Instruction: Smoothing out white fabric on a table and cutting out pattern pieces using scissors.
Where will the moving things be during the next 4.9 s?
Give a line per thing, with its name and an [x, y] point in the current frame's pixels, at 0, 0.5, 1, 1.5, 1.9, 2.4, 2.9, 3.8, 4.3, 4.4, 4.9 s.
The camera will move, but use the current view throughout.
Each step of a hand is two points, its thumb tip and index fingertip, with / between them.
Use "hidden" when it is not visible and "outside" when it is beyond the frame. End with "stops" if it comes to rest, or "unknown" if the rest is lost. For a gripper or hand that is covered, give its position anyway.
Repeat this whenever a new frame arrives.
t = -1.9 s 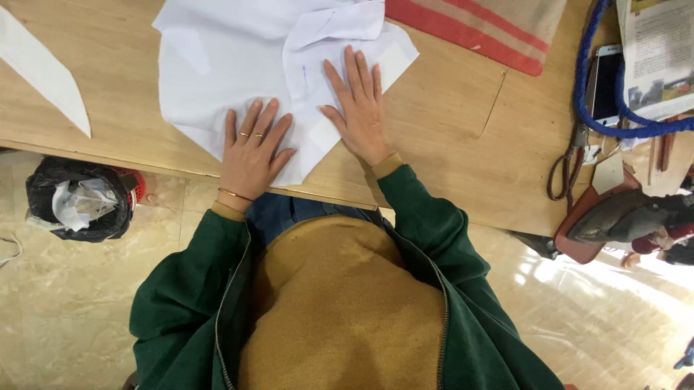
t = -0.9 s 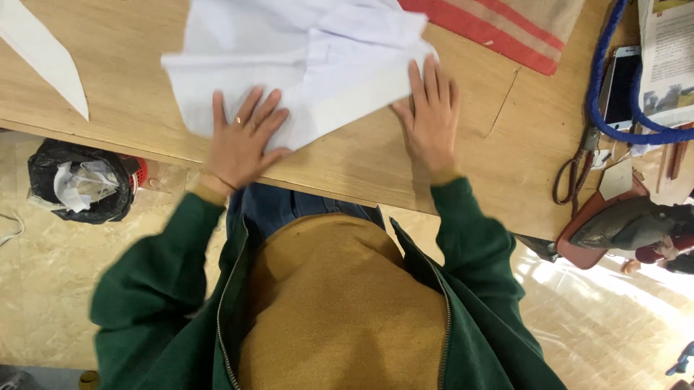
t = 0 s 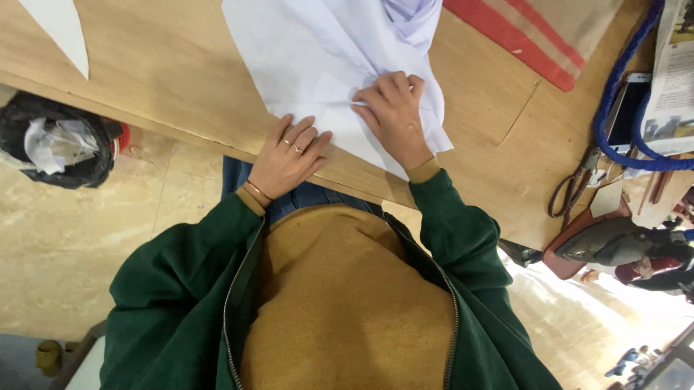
large white fabric piece: [342, 70] [340, 72] [337, 69] [337, 73] [337, 75] [352, 78] [356, 82] [360, 90] [357, 88] [359, 88] [383, 124]
left hand: [331, 157]/[331, 134] [317, 148]/[319, 137] [333, 170]/[329, 138] [336, 171]/[332, 139] [336, 173]/[339, 136] [340, 171]/[350, 142] [357, 170]/[355, 147] [403, 190]/[403, 152] [399, 196]/[412, 161] [400, 195]/[413, 161] [324, 162]/[309, 145]
right hand: [351, 105]/[356, 98] [347, 104]/[342, 97] [344, 123]/[345, 86] [356, 134]/[349, 138] [370, 100]/[380, 93] [467, 115]/[466, 101] [481, 153]/[479, 138] [445, 147]/[457, 133] [469, 118]/[469, 125] [474, 120]/[472, 128] [415, 261]/[412, 261]

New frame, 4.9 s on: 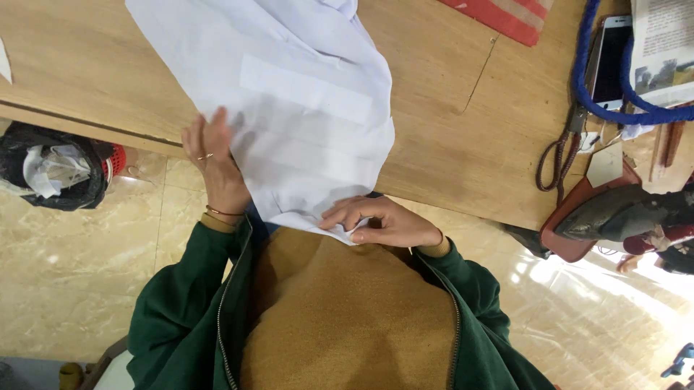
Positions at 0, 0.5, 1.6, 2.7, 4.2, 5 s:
large white fabric piece: [291, 87] [289, 91] [283, 77] [278, 72] [270, 76] [261, 74]
left hand: [259, 144]/[230, 124] [265, 151]/[267, 141] [269, 135]/[247, 107] [297, 131]/[288, 109] [321, 165]/[317, 128] [288, 133]/[299, 121]
right hand: [349, 237]/[349, 239] [355, 229]/[357, 230] [421, 95]/[418, 102] [361, 87]/[373, 58] [292, 59]/[261, 54] [276, 71]/[279, 72]

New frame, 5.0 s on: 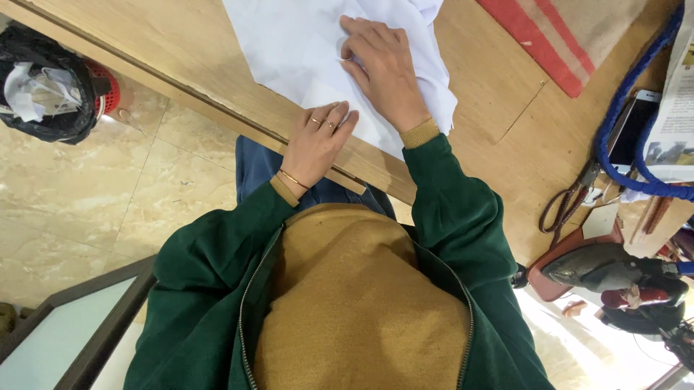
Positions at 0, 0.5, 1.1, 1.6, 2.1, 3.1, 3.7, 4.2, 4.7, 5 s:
large white fabric piece: [331, 56] [349, 65] [362, 62] [356, 61] [354, 62] [369, 42] [418, 13] [431, 4] [420, 13] [428, 10]
left hand: [336, 121]/[353, 113] [353, 137]/[368, 115] [360, 141]/[374, 117] [366, 159]/[376, 120] [351, 154]/[355, 121] [287, 91]/[272, 57] outside [442, 78]/[475, 54] [331, 75]/[314, 42] [375, 95]/[368, 103]
right hand: [346, 58]/[352, 60] [431, 80]/[437, 59] [435, 151]/[422, 138] [436, 83]/[464, 61] [360, 201]/[363, 200] [399, 197]/[400, 191] [553, 201]/[549, 191] [522, 180]/[538, 180] [490, 154]/[518, 152] [503, 155]/[539, 158]

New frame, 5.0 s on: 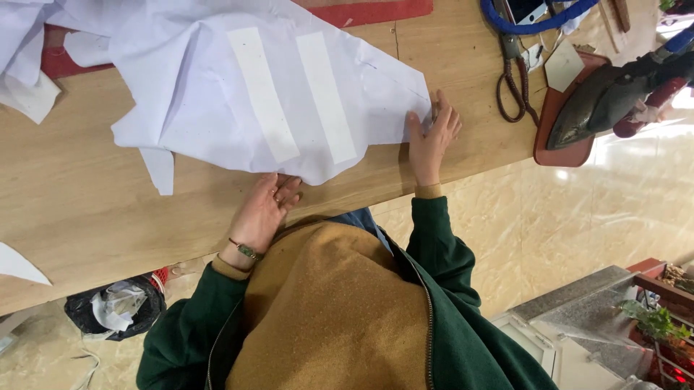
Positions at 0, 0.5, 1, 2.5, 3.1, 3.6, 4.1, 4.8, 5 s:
large white fabric piece: [255, 89] [261, 86] [264, 86] [270, 96] [287, 95] [295, 98] [293, 94] [293, 102] [294, 101]
left hand: [274, 174]/[276, 181] [266, 169]/[270, 173] [193, 136]/[202, 126] [286, 131]/[287, 122] [276, 70]/[288, 56] [284, 83]/[284, 73] [285, 87]/[286, 60] [313, 58]/[330, 64] [312, 54]/[334, 62]
right hand: [412, 114]/[439, 93] [360, 152]/[372, 125] [359, 155]/[363, 128] [357, 171]/[362, 147] [389, 143]/[397, 119] [329, 166]/[349, 152] [342, 161]/[350, 154] [374, 154]/[375, 151] [381, 155]/[382, 154]

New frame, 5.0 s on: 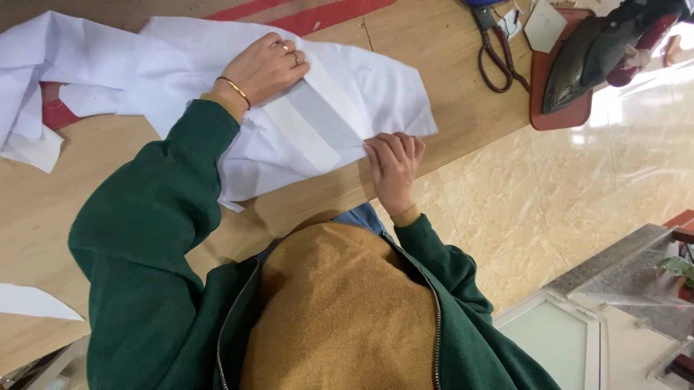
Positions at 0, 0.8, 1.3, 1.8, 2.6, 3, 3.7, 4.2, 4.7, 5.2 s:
large white fabric piece: [273, 106] [227, 96] [195, 90] [197, 114] [198, 119] [201, 119] [200, 118] [213, 112] [209, 110] [192, 111]

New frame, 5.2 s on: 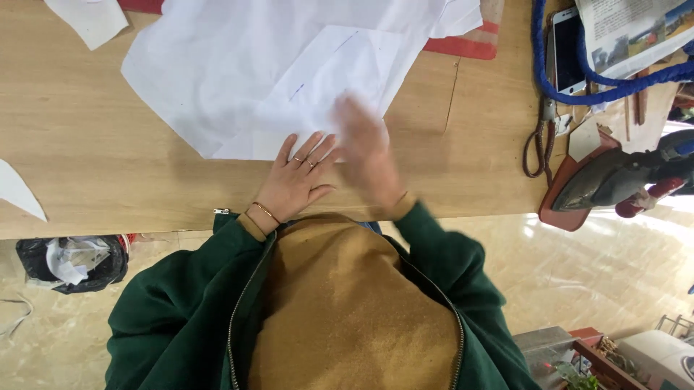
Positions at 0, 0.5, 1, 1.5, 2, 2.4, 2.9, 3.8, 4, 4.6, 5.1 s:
left hand: [335, 189]/[339, 150] [331, 187]/[334, 149] [295, 184]/[285, 147] [291, 186]/[283, 149] [289, 186]/[284, 151] [289, 187]/[284, 151] [288, 186]/[283, 151] [289, 185]/[285, 150] [287, 185]/[284, 153] [249, 162]/[233, 135] [247, 157]/[230, 131]
right hand: [337, 143]/[339, 103] [330, 177]/[339, 135] [328, 175]/[339, 135] [328, 174]/[338, 134] [327, 173]/[337, 134] [327, 173]/[337, 134] [327, 172]/[337, 134] [330, 168]/[342, 134] [333, 164]/[346, 132] [338, 161]/[346, 132] [354, 61]/[355, 30]

